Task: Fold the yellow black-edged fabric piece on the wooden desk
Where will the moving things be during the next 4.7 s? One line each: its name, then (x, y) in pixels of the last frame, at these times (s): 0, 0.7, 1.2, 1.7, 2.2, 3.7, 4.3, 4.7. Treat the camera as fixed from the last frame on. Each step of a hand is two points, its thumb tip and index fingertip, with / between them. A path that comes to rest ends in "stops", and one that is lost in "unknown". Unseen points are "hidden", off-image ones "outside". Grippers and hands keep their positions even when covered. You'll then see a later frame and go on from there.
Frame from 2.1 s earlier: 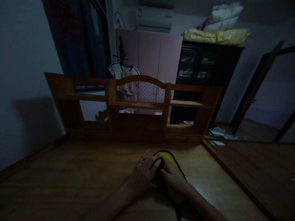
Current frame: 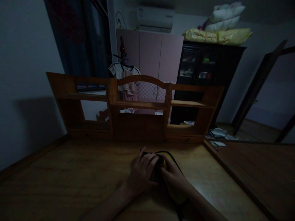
left hand: (163, 181)/(159, 158) (164, 184)/(161, 159) (163, 185)/(161, 160) (163, 186)/(161, 160) (164, 187)/(162, 161) (162, 186)/(162, 162) stops
right hand: (161, 169)/(157, 154) (161, 169)/(156, 158) (161, 170)/(156, 160) (161, 169)/(157, 160) (161, 169)/(157, 161) (158, 171)/(156, 160) (164, 170)/(157, 156) (163, 170)/(156, 155)

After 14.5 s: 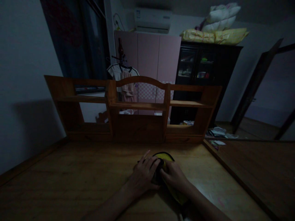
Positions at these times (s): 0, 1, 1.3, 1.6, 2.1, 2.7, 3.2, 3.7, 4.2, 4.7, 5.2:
right hand: (161, 170)/(159, 166) (162, 170)/(160, 168) (161, 169)/(159, 167) (162, 168)/(159, 161) (162, 168)/(159, 159) (163, 167)/(160, 164) (163, 168)/(160, 165) (162, 169)/(160, 159) (161, 169)/(159, 162) (163, 168)/(161, 164) (162, 169)/(160, 163)

